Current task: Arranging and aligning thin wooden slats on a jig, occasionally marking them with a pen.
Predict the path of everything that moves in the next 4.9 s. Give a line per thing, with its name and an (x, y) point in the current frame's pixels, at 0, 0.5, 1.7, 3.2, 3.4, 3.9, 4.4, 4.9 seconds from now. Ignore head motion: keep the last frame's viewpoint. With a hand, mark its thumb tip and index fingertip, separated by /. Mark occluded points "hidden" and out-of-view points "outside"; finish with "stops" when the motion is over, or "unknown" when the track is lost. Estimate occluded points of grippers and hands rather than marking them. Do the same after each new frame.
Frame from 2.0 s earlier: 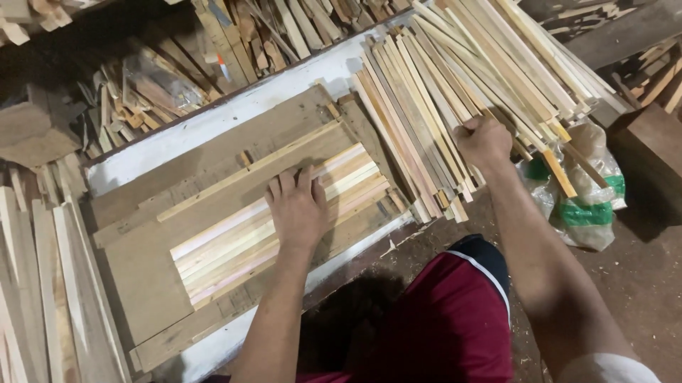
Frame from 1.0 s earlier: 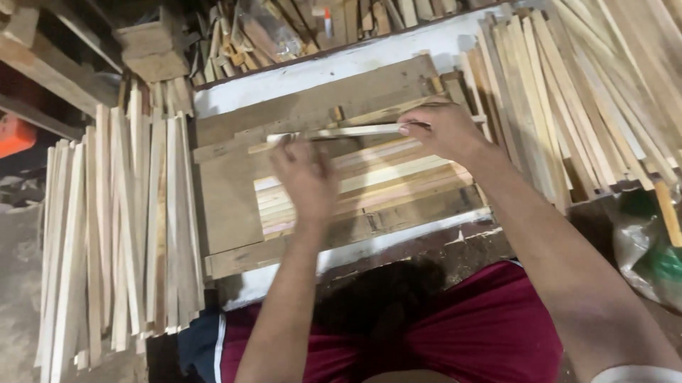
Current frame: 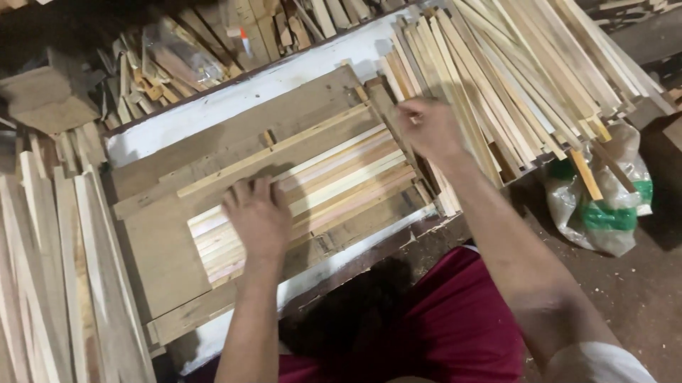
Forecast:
pale wooden slat: hidden (442, 107) (272, 160) (281, 164) stops
pale wooden slat: hidden hidden hidden (455, 96) (457, 97) (455, 96) (444, 87) (286, 142)
left hand: (278, 190)/(271, 184) (349, 156)/(340, 145) (187, 204)/(173, 197) (362, 141)/(351, 126) (361, 140)/(351, 127) (360, 143)/(349, 129) (359, 146)/(347, 133) (232, 172)/(203, 148)
right hand: (397, 117)/(394, 108) (444, 133)/(457, 134) (300, 152)/(298, 145) (455, 125)/(464, 131) (459, 126)/(466, 131) (457, 128)/(462, 131) (458, 118)/(456, 115) (318, 133)/(315, 124)

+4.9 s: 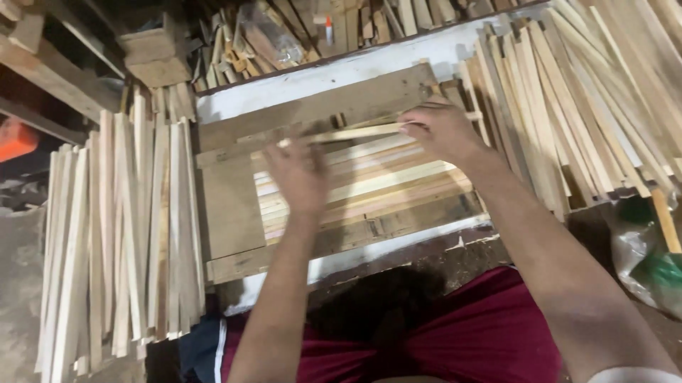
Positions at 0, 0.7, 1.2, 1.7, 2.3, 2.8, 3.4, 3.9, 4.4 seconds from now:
pale wooden slat: (375, 130) (355, 144) (358, 145) (358, 145) (358, 145) hidden hidden hidden hidden
tan wooden slat: hidden hidden (529, 123) (531, 123) (377, 116) (345, 143) stops
grayish wooden slat: hidden hidden hidden hidden hidden hidden hidden (525, 129) (503, 98)
left hand: (315, 148)/(298, 120) (296, 165)/(289, 162) (418, 145)/(405, 131) (422, 147)/(408, 128) (320, 143)/(285, 120) (256, 169)/(244, 157) (326, 162)/(316, 147) (448, 151)/(434, 126) (434, 151)/(419, 127)
right hand: (403, 129)/(401, 119) (393, 135)/(394, 131) (513, 155)/(523, 157) (520, 152)/(526, 150) (418, 127)/(412, 115) (365, 139)/(365, 135) (435, 121)/(434, 115) (519, 156)/(522, 162) (522, 130)/(523, 147)

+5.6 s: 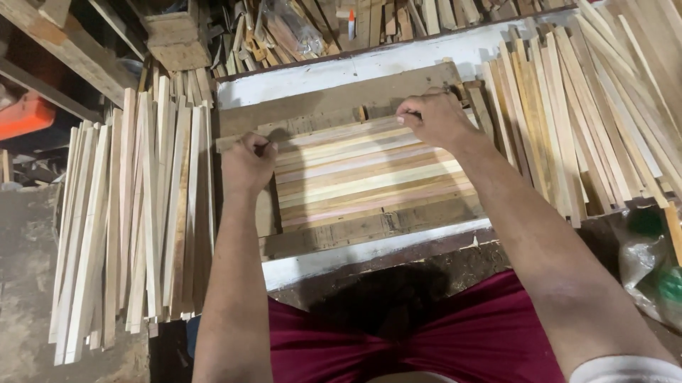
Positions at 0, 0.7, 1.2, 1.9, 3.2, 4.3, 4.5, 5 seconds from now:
wooden straightedge: (488, 133) (488, 133) (488, 133) (488, 133) (488, 133) (501, 155) (511, 146) (370, 160)
black pen: hidden hidden hidden hidden hidden (515, 161) (536, 154) (399, 164)
left hand: (273, 145)/(266, 146) (272, 145)/(265, 148) (286, 150)/(278, 148) (285, 143)/(276, 141) (286, 141)/(277, 137) (289, 143)/(279, 139) (291, 141)/(281, 137) (351, 127)/(331, 110)
right hand: (402, 121)/(403, 115) (392, 137)/(405, 114) (405, 134)/(421, 114) (471, 114)/(479, 127) (523, 150)/(525, 146) (506, 180)/(523, 180) (511, 168)/(533, 178) (378, 171)/(391, 185)

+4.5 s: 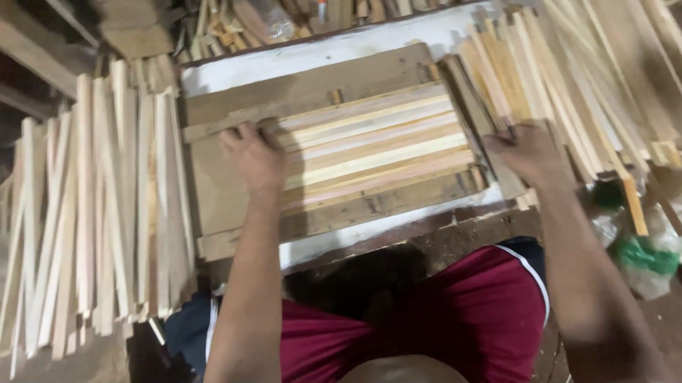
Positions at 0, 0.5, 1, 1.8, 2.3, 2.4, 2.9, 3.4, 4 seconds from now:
wooden straightedge: (486, 128) (354, 146) (339, 146) (336, 144) (333, 145) (334, 146) (334, 150) (338, 149) (340, 149)
black pen: (509, 134) (380, 149) (384, 217) (393, 225) (384, 227) (386, 227) (413, 225) (368, 113) (373, 142)
left hand: (269, 133)/(258, 129) (331, 115)/(309, 98) (340, 122)/(320, 97) (335, 121)/(316, 93) (334, 122)/(317, 93) (334, 122)/(316, 94) (334, 122)/(319, 99) stops
right hand: (487, 149)/(507, 158) (360, 158)/(374, 172) (363, 220)/(389, 240) (368, 224)/(365, 235) (361, 229)/(357, 236) (362, 229)/(358, 238) (421, 189)/(401, 199) (355, 105)/(351, 103) (357, 132)/(349, 141)

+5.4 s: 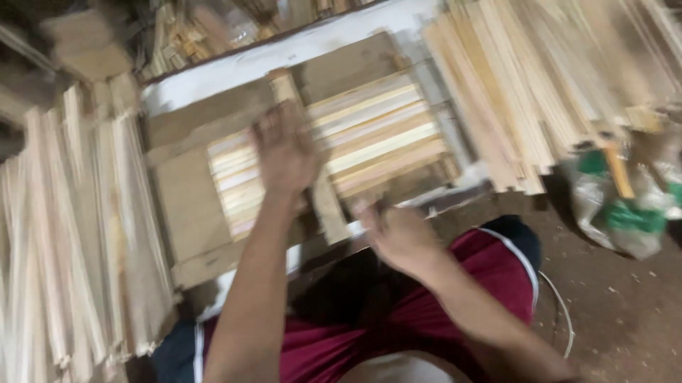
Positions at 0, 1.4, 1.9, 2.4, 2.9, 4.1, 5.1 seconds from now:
wooden straightedge: (308, 155) (414, 114) (414, 115) (418, 114) (418, 118) (419, 109) (434, 100)
black pen: (380, 213) (575, 150) (441, 70) (467, 92) (514, 141) (442, 132) (472, 122)
left hand: (305, 131)/(286, 106) (421, 95)/(400, 72) (423, 92)/(401, 69) (430, 97)/(407, 70) (425, 98)/(404, 74) (392, 84)/(385, 68) (237, 192)/(235, 199)
right hand: (359, 208)/(377, 247) (553, 115)/(517, 134) (422, 62)/(419, 64) (438, 88)/(433, 107) (481, 132)/(475, 153) (419, 147)/(437, 127) (470, 120)/(481, 125)

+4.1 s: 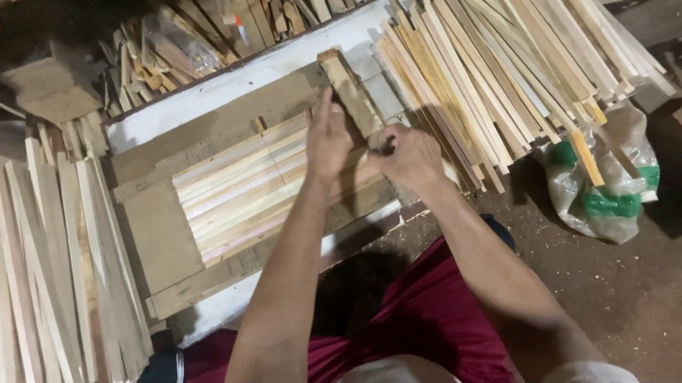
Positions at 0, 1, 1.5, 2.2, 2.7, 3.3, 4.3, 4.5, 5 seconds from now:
wooden straightedge: (369, 122) (381, 112) stops
black pen: (390, 143) (421, 129) hidden hidden hidden hidden hidden hidden hidden
bundle of wooden slats: (290, 204) (290, 204) (283, 196) (274, 198) (279, 189) (285, 192) (189, 159) (143, 177) outside
left hand: (333, 103)/(328, 88) (198, 222)/(198, 229) (166, 238)/(172, 235) (133, 248)/(148, 239) (111, 233)/(134, 246) (143, 219)/(165, 233) (225, 235)/(199, 195) (204, 255)/(187, 228) (11, 350)/outside
right hand: (369, 159)/(387, 139) (418, 128)/(431, 131) (290, 223)/(272, 177) (279, 228)/(278, 185) (276, 210)/(279, 184) (279, 230)/(273, 182) (152, 144)/(162, 130) (97, 192)/(131, 178) outside

